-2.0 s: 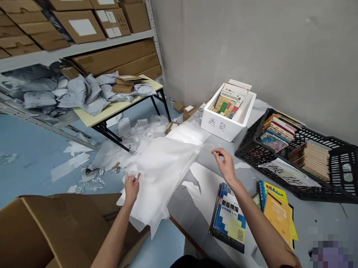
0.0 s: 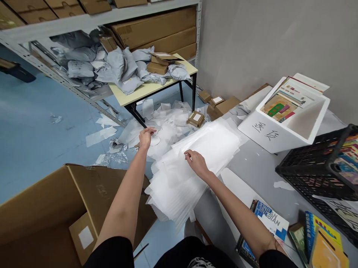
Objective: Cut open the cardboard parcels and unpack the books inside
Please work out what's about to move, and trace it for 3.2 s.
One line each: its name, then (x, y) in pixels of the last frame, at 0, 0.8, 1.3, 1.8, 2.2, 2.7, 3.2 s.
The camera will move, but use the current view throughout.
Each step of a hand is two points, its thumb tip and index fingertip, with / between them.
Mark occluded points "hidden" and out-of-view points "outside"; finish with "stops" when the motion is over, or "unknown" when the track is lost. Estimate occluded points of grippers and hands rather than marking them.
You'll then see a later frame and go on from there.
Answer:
left hand: (152, 131)/(156, 129) (158, 128)/(158, 129) (145, 137)/(146, 134) (147, 137)/(150, 137) (145, 143)/(147, 140) (175, 152)/(174, 147) (168, 168)/(169, 169)
right hand: (188, 157)/(183, 156) (160, 136)/(157, 135) (148, 137)/(145, 136) (153, 135)/(151, 129) (186, 149)/(184, 144) (196, 159)/(192, 152) (206, 164)/(202, 157)

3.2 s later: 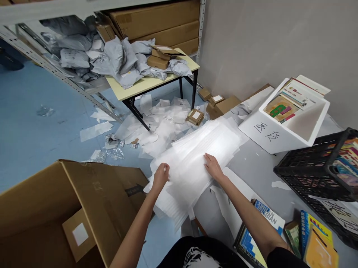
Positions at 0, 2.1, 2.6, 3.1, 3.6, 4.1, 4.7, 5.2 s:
stack of white foam sheets: (191, 165) (195, 166) (204, 173) (200, 172) (197, 163) (194, 162) stops
blue and white textbook: (263, 229) (263, 229) (263, 229) (263, 229) (263, 229) (258, 226) (269, 230) (303, 239)
left hand: (168, 166)/(169, 168) (193, 151)/(192, 145) (200, 151)/(195, 142) (200, 154)/(196, 150) (216, 163)/(216, 151) (241, 192)/(241, 187) (268, 205)/(262, 207) (281, 210)/(273, 208)
right hand: (206, 163)/(202, 156) (210, 158)/(213, 159) (229, 167)/(233, 167) (217, 171)/(222, 171) (221, 176)/(229, 169) (267, 232)/(275, 233) (281, 230)/(278, 230) (342, 249)/(321, 245)

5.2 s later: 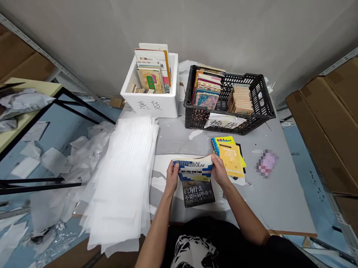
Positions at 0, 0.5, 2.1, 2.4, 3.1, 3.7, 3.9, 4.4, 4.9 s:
blue and white textbook: (195, 169) (198, 174) (191, 168) (184, 177) (188, 173) (183, 152) (182, 150) (160, 153) (162, 162)
large dark paperback: (198, 191) (198, 191) (198, 191) (198, 191) (198, 191) (198, 191) (198, 191) (197, 183) (197, 181)
right hand: (211, 155)/(208, 161) (214, 146)/(206, 151) (191, 160)/(182, 163) (191, 162)/(192, 156) (198, 162)/(196, 159) (195, 157)/(195, 158) (195, 160)/(196, 161) (200, 168)/(201, 161) (200, 177)/(206, 168)

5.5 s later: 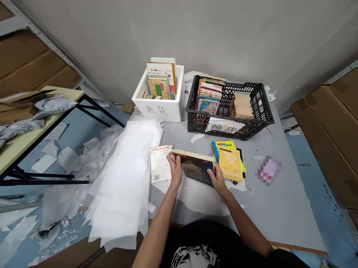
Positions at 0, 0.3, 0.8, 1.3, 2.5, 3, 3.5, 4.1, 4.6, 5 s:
large dark paperback: (196, 167) (199, 166) (199, 170) (200, 161) (193, 160) (205, 162) (195, 166) (203, 165) (197, 181) (197, 181)
thin orange booklet: (230, 165) (230, 165) (230, 165) (230, 165) (230, 165) (230, 165) (230, 165) (229, 163) (225, 161) (222, 157)
left hand: (177, 156)/(176, 154) (176, 156)/(177, 154) (178, 152)/(180, 152) (177, 172)/(177, 180) (176, 162)/(177, 158) (200, 167)/(199, 160) (182, 161)/(183, 161) (196, 162)/(194, 156) (216, 166)/(216, 164) (210, 178)/(211, 187)
right hand: (208, 170)/(206, 166) (212, 170)/(205, 162) (218, 152)/(210, 155) (223, 136)/(218, 140) (205, 158)/(203, 155) (205, 164)/(204, 160) (221, 161)/(223, 158) (229, 162)/(241, 159) (227, 159)/(231, 159) (229, 153)/(227, 152)

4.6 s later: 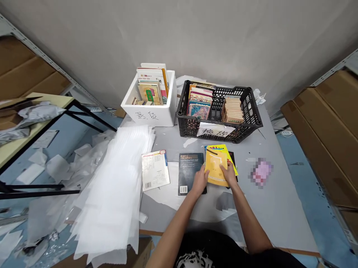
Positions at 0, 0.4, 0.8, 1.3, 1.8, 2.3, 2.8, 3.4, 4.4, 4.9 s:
thin orange booklet: (216, 167) (208, 164) (184, 172) (185, 174) (186, 169) (167, 186) (161, 179) (153, 169) stops
left hand: (208, 171)/(209, 169) (199, 186)/(200, 195) (174, 154)/(177, 152) (177, 152)/(177, 158) (171, 151)/(171, 156) (164, 168)/(173, 170) (156, 174)/(157, 170) (151, 179)/(148, 171) (213, 158)/(210, 156) (197, 162)/(196, 159)
right hand: (219, 163)/(223, 163) (219, 159)/(218, 157) (208, 162)/(207, 161) (209, 166)/(208, 164) (205, 160)/(203, 161) (191, 174)/(183, 178) (177, 172)/(179, 161) (160, 178)/(162, 166) (222, 158)/(226, 159) (230, 150)/(225, 148)

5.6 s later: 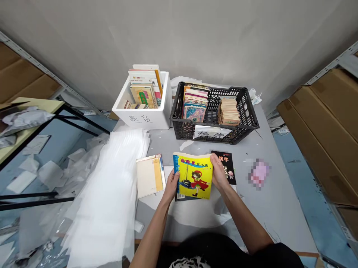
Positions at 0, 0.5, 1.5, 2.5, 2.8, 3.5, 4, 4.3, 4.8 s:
yellow cartoon book with blue spine: (193, 176) (179, 189) (186, 180) (172, 190) stops
small black crossword book: (225, 167) (225, 167) (225, 167) (222, 164) (211, 164) (177, 172) (124, 181) (114, 185) (138, 182)
left hand: (179, 172)/(182, 169) (168, 185)/(172, 189) (194, 183)/(190, 174) (212, 165)/(209, 162) (201, 156)/(201, 154) (168, 174)/(170, 180) (125, 188)/(134, 195) (116, 192)/(121, 197) (160, 195)/(155, 182)
right hand: (209, 157)/(208, 163) (189, 189)/(189, 188) (204, 175)/(203, 176) (225, 165)/(225, 166) unknown

